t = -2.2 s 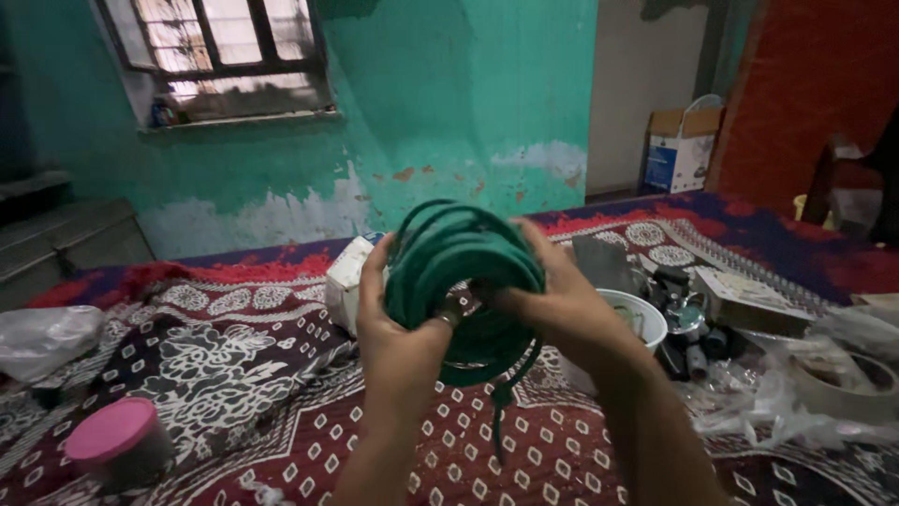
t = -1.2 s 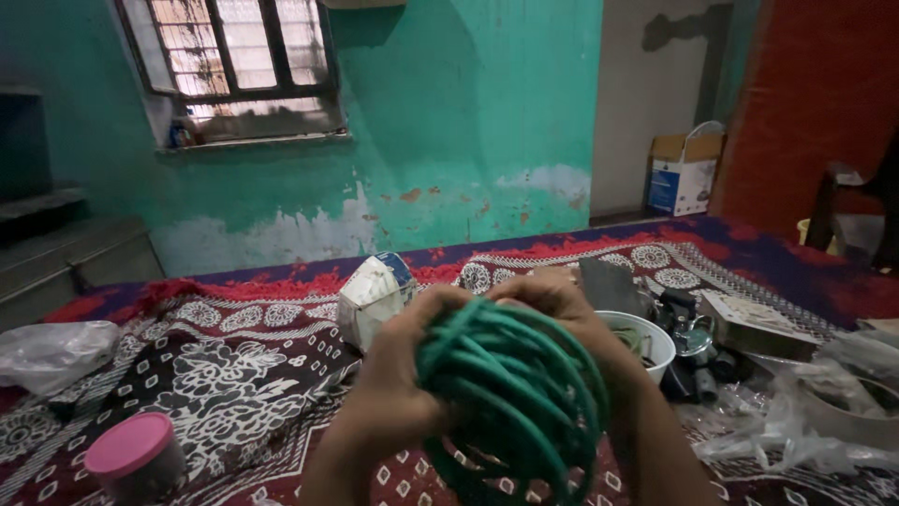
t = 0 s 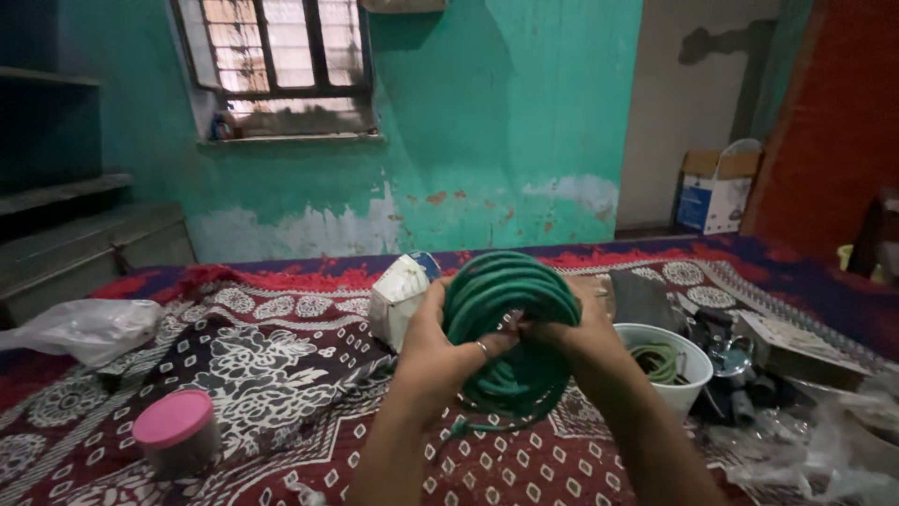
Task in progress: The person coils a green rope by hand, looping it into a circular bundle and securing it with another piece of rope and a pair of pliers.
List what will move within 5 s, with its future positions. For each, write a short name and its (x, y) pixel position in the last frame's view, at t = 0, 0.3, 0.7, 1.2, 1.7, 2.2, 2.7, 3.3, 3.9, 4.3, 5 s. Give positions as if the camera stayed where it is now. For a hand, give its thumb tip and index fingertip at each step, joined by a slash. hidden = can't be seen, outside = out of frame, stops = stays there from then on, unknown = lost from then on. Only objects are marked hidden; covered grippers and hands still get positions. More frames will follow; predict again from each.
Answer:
coil of green rope: (510, 335) (502, 343) (503, 392) (541, 396) (470, 335) (479, 336) (476, 339) (470, 364) (432, 327) (430, 356) (442, 335)
left hand: (509, 336)/(477, 279) (490, 334)/(470, 291) (475, 384)/(490, 333) (526, 386)/(527, 313) (459, 336)/(423, 303) (475, 331)/(434, 300) (476, 343)/(434, 313) (463, 368)/(433, 322) (425, 335)/(398, 288) (414, 353)/(392, 314) (435, 335)/(414, 307)
right hand: (527, 325)/(520, 288) (533, 346)/(520, 295) (600, 290)/(587, 277) (541, 347)/(520, 331) (531, 315)/(522, 309) (491, 351)/(485, 321) (478, 353)/(478, 331) (482, 371)/(479, 375) (475, 357)/(468, 368) (513, 361)/(503, 363) (538, 359)/(531, 359)

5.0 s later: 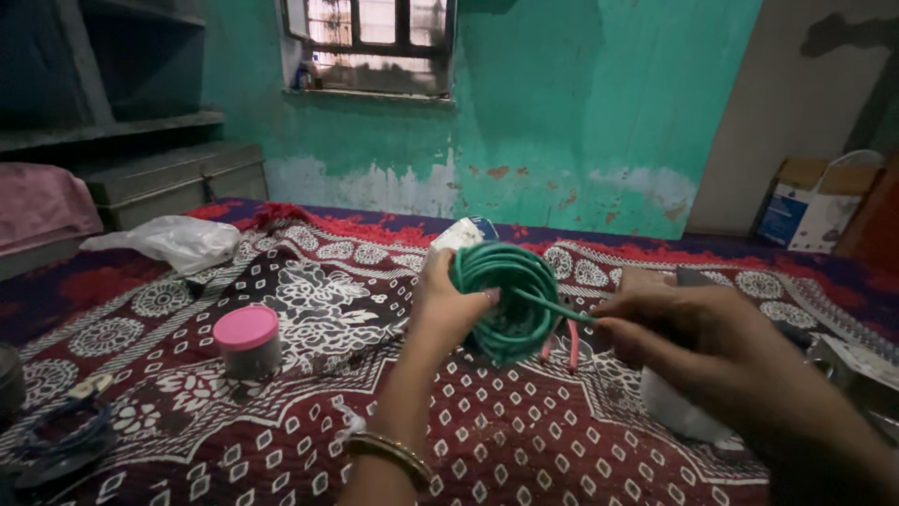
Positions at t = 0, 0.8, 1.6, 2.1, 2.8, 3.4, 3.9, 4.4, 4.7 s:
coil of green rope: (506, 301) (633, 403) (567, 331) (534, 311) (533, 306) (525, 324) (525, 317) (504, 311) (520, 326)
left hand: (496, 301)/(479, 271) (587, 378)/(630, 340) (547, 324)/(539, 285) (534, 305)/(500, 278) (546, 308)/(511, 264) (523, 351)/(502, 278) (517, 320)/(490, 272) (494, 320)/(476, 274) (493, 328)/(487, 292)
right hand: (605, 337)/(595, 338) (681, 255)/(670, 258) (628, 274)/(624, 270) (548, 327)/(540, 314) (543, 321)/(529, 313) (527, 342)/(516, 330) (543, 318)/(533, 332) (521, 341)/(522, 348) (530, 356)/(542, 359)

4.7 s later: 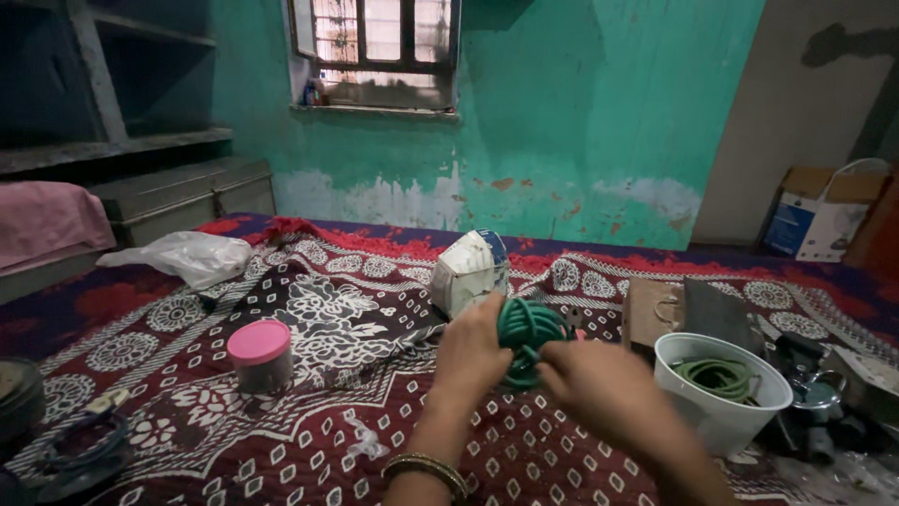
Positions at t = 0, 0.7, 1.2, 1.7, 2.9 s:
coil of green rope: (530, 342) (565, 434) (551, 422) (571, 396) (578, 431)
left hand: (502, 343)/(495, 308) (539, 406)/(572, 368) (539, 400)/(540, 358) (552, 377)/(570, 362) (572, 381)/(564, 360)
right hand: (540, 372)/(552, 375) (583, 374)/(579, 372) (569, 366)/(564, 365) (614, 295)/(607, 286) (613, 425)/(618, 406)

